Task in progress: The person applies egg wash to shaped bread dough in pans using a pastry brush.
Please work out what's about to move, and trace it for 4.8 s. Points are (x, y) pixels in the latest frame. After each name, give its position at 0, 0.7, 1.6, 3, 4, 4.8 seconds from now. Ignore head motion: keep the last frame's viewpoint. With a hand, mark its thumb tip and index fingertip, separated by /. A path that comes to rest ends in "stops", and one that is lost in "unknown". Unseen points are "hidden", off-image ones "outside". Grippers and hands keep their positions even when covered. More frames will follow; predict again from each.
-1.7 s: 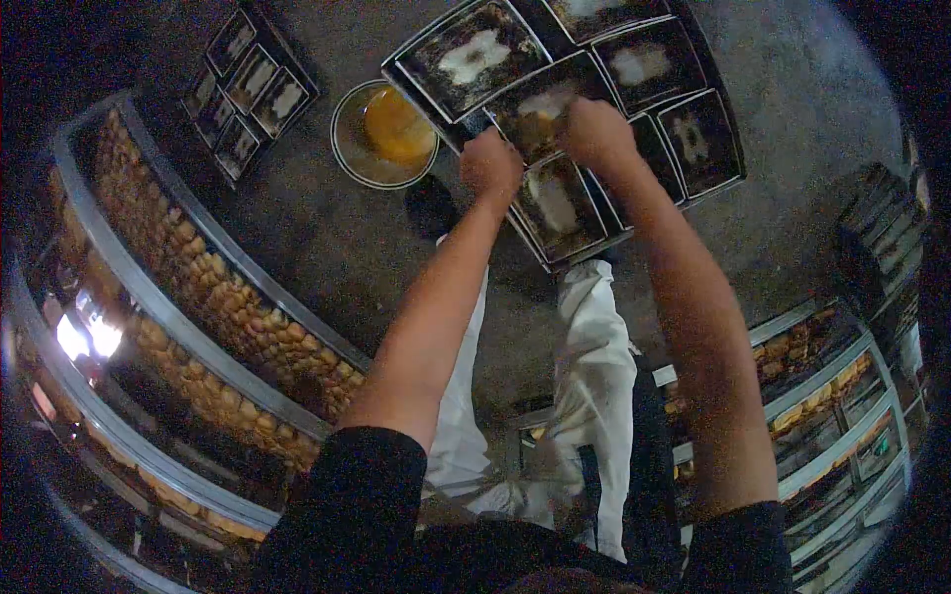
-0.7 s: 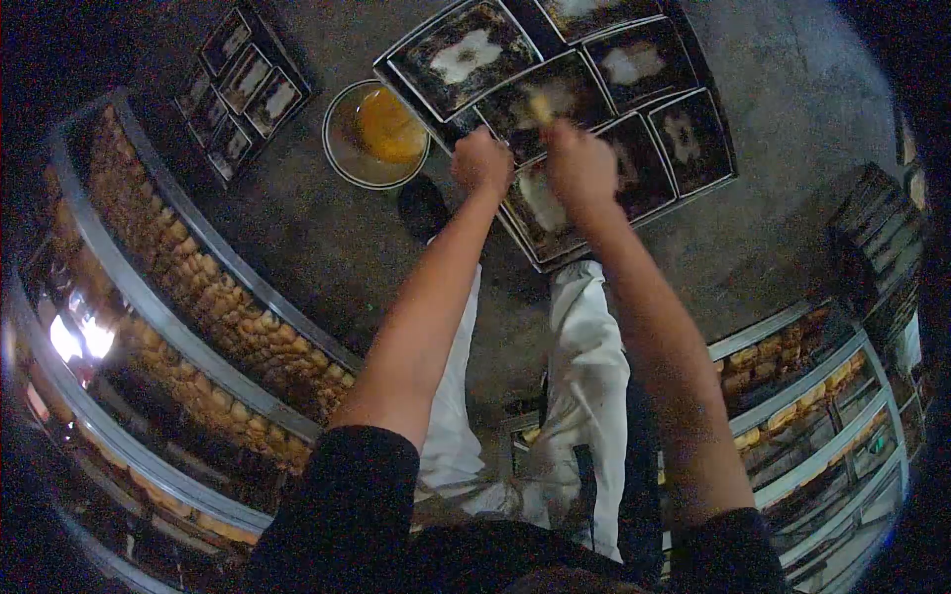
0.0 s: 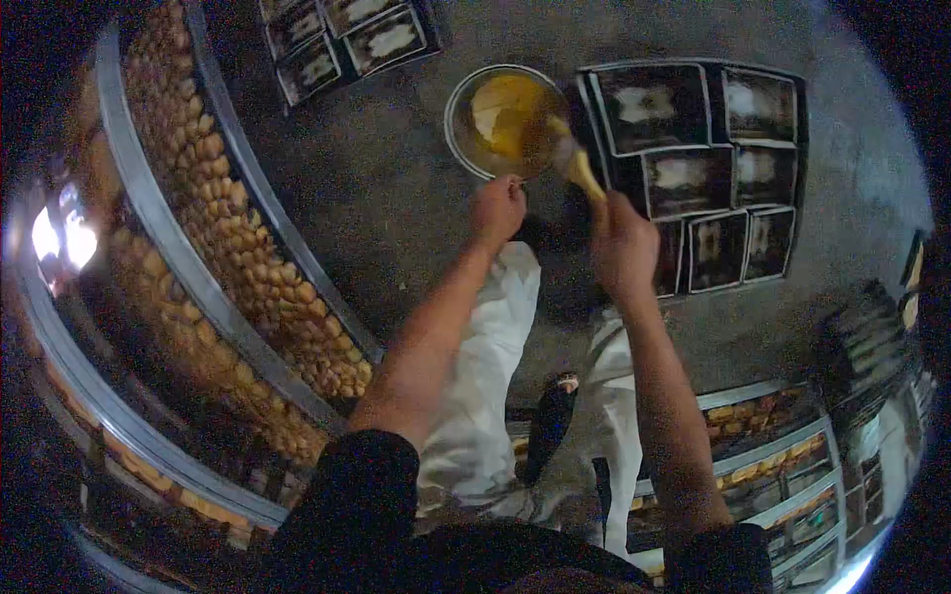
yellow-handled pastry brush: (575, 163) (512, 151) (721, 217) (794, 196) (798, 206) (774, 192)
left hand: (518, 185)/(517, 177) (455, 174)/(452, 170) (624, 237)/(618, 220) (732, 222)/(743, 183) stops
right hand: (601, 207)/(609, 206) (525, 166)/(529, 162) (741, 256)/(734, 247) (800, 213)/(797, 209) (787, 230)/(787, 228) (787, 196)/(785, 197)

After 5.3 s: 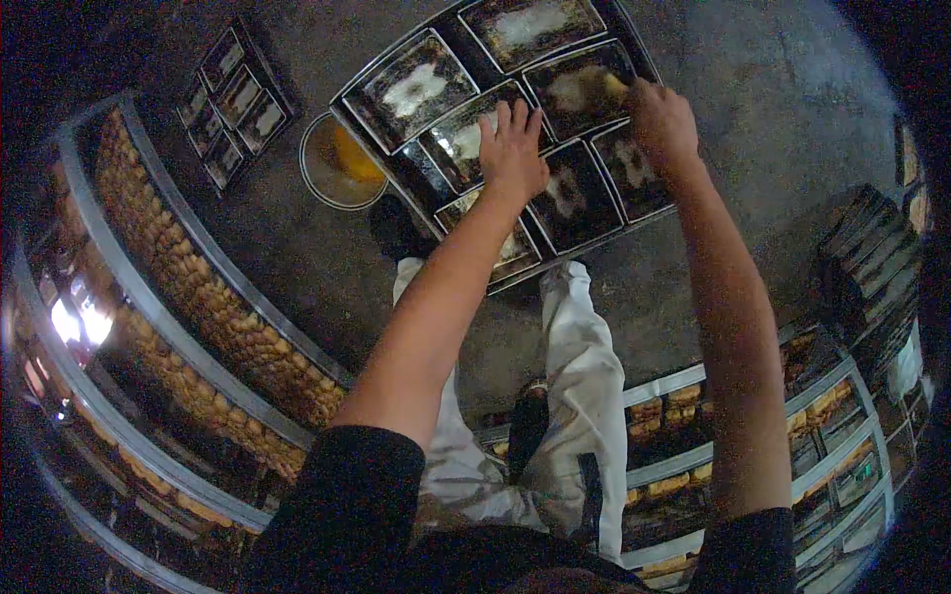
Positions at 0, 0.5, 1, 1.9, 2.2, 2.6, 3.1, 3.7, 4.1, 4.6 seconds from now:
yellow-handled pastry brush: (612, 86) (595, 112) (574, 92) (337, 177) (334, 179) (336, 184) (387, 115) (400, 96) (415, 61) (412, 56)
left hand: (541, 157)/(535, 108) (543, 160)/(538, 110) (545, 165)/(536, 113) (301, 263)/(299, 252) (301, 231)/(300, 222) (323, 223)/(322, 214) (359, 145)/(335, 139) (376, 135)/(344, 134) stops
right hand: (627, 98)/(632, 98) (620, 106)/(622, 107) (601, 97)/(603, 101) (344, 184)/(350, 179) (335, 180)/(344, 175) (358, 195)/(369, 192) (426, 123)/(435, 119) (412, 120)/(415, 115) (427, 91)/(423, 83) (427, 80)/(427, 75)

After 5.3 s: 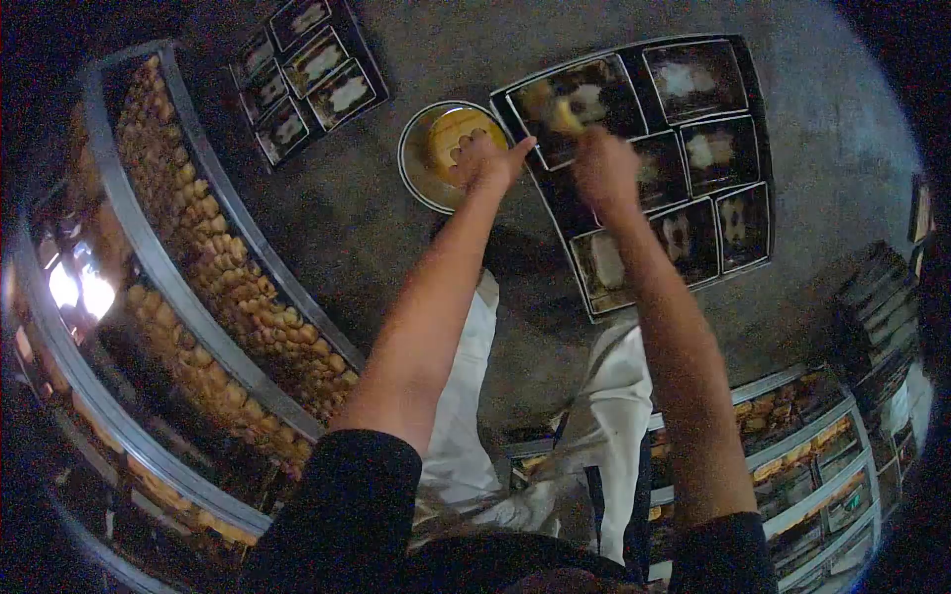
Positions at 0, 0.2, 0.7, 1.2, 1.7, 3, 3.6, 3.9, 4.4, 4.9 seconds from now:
yellow-handled pastry brush: (565, 117) (604, 99) (614, 105) (557, 113) (628, 80) (465, 177) (473, 191) (490, 199) (718, 126) (737, 78)
left hand: (526, 144)/(478, 137) (528, 143)/(481, 137) (532, 147)/(486, 145) (531, 146)/(488, 148) (531, 148)/(486, 148) (424, 244)/(417, 236) (405, 214)/(402, 211) (431, 206)/(422, 197) (625, 134)/(611, 97) (675, 116)/(656, 59)
right hand: (583, 135)/(590, 140) (612, 128)/(618, 131) (627, 124)/(625, 115) (584, 112)/(588, 114) (628, 100)/(635, 102) (473, 190)/(482, 191) (485, 205)/(496, 207) (509, 219)/(516, 221) (735, 151)/(729, 155) (741, 90)/(741, 94)

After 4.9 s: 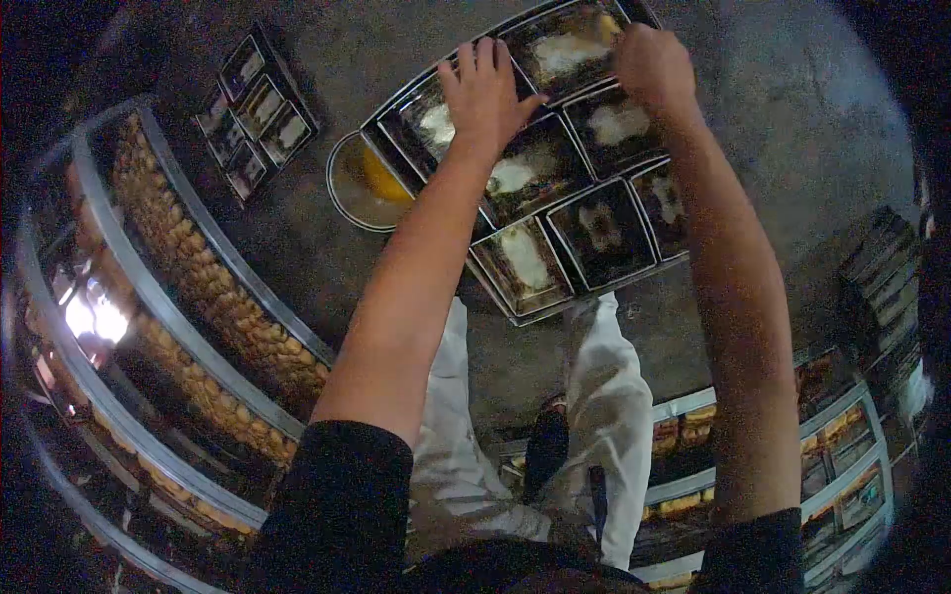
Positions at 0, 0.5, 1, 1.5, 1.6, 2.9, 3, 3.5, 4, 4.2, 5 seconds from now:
yellow-handled pastry brush: (608, 30) (596, 34) (588, 60) (590, 39) (605, 28) (635, 45) (629, 51) (426, 222) (378, 203) (409, 197) (386, 207)
left hand: (541, 96)/(499, 42) (540, 99)/(489, 42) (546, 102)/(494, 42) (546, 104)/(495, 40) (547, 106)/(497, 42) (547, 104)/(498, 41) (543, 103)/(499, 45) (384, 224)/(360, 197) (353, 272)/(350, 261) (342, 249)/(340, 242) (404, 237)/(402, 235)
right hand: (613, 42)/(622, 47) (612, 45)/(617, 44) (612, 63)/(617, 65) (600, 45)/(605, 43) (614, 43)/(614, 40) (644, 68)/(646, 68) (643, 76)/(649, 77) (472, 254)/(480, 258) (387, 209)/(397, 212) (421, 206)/(435, 210) (443, 274)/(453, 292)

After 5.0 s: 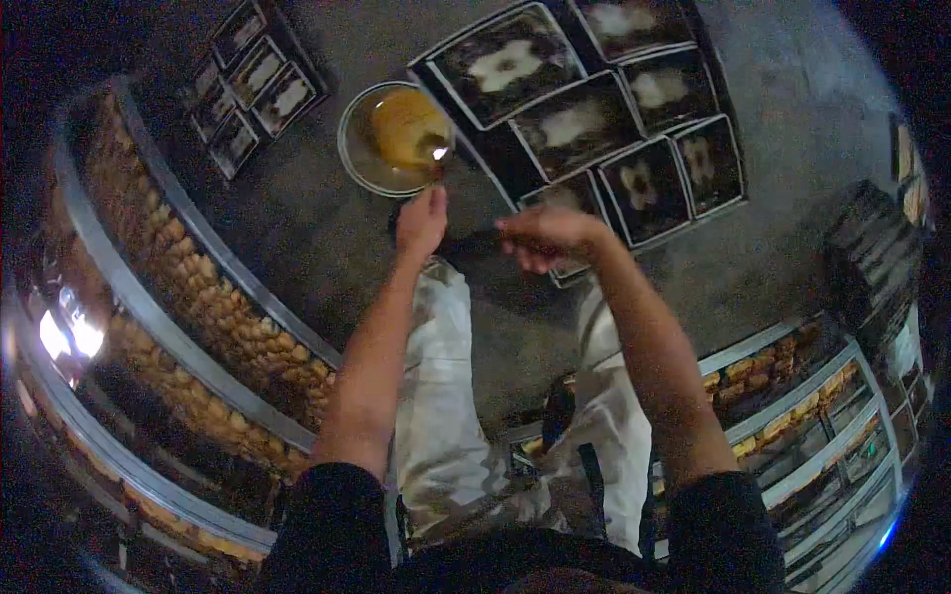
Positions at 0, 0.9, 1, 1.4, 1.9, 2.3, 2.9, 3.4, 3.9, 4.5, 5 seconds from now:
yellow-handled pastry brush: (435, 156) (435, 156) (435, 156) (435, 156) (435, 156) (435, 156) (435, 156) (435, 156) (435, 156) (533, 179) (536, 183)
black tray of seven loaf pans: (597, 119) (597, 120) (599, 119) (517, 132) (263, 157) (230, 151) (274, 106) (287, 86) stops
left hand: (441, 193)/(436, 194) (483, 170)/(470, 177) (483, 170)/(470, 176) (347, 197)/(336, 203) (177, 253)/(171, 259) (151, 239)/(149, 246) (212, 169)/(213, 173) (224, 141)/(219, 145) (287, 139)/(283, 131) (486, 186)/(481, 181) (507, 226)/(501, 219)
right hand: (508, 221)/(517, 243) (726, 109)/(729, 99) (732, 108)/(734, 99) (711, 124)/(716, 116) (428, 97)/(434, 75) (337, 80)/(350, 56) (340, 54)/(349, 43) (358, 33)/(365, 28) (379, 97)/(385, 91) (539, 200)/(553, 196) (534, 194)/(541, 190)

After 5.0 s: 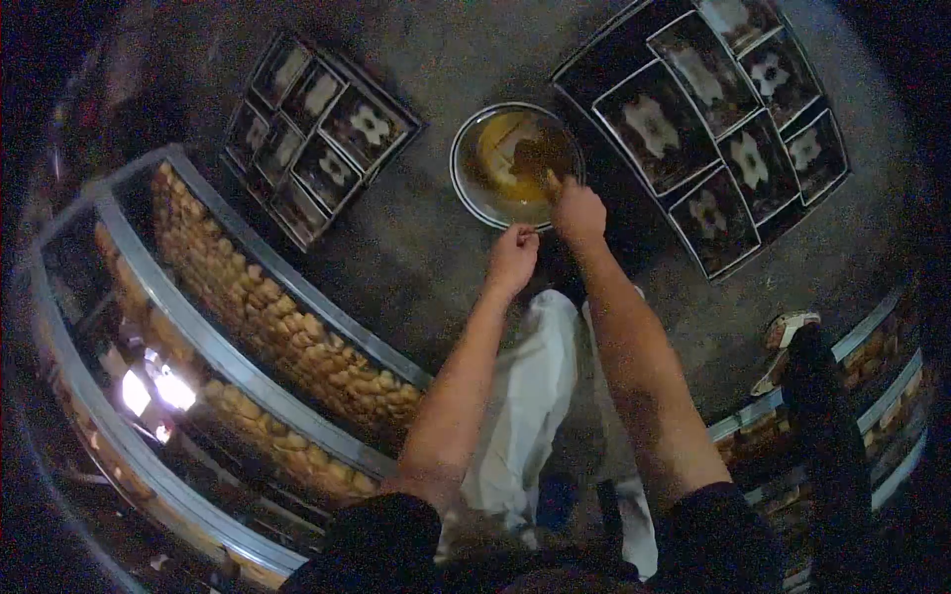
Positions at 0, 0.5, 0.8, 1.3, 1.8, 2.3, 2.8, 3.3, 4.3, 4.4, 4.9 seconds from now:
yellow-handled pastry brush: (551, 181) (551, 195) (583, 210) (598, 222) (744, 279) (760, 279) (735, 260) (718, 249) (739, 283) (724, 288) (751, 264)
left hand: (535, 236)/(530, 229) (539, 195)/(529, 181) (603, 150)/(590, 121) (628, 136)/(617, 118) (680, 196)/(676, 180) (680, 222)/(679, 207) stops
right hand: (562, 196)/(570, 190) (564, 211)/(566, 210) (597, 214)/(597, 212) (612, 223)/(610, 216) (743, 282)/(735, 276) (755, 267)/(761, 271) (740, 249)/(748, 251) (730, 240)/(737, 235) (734, 274)/(735, 276) (723, 279)/(724, 281) (735, 259)/(741, 258)

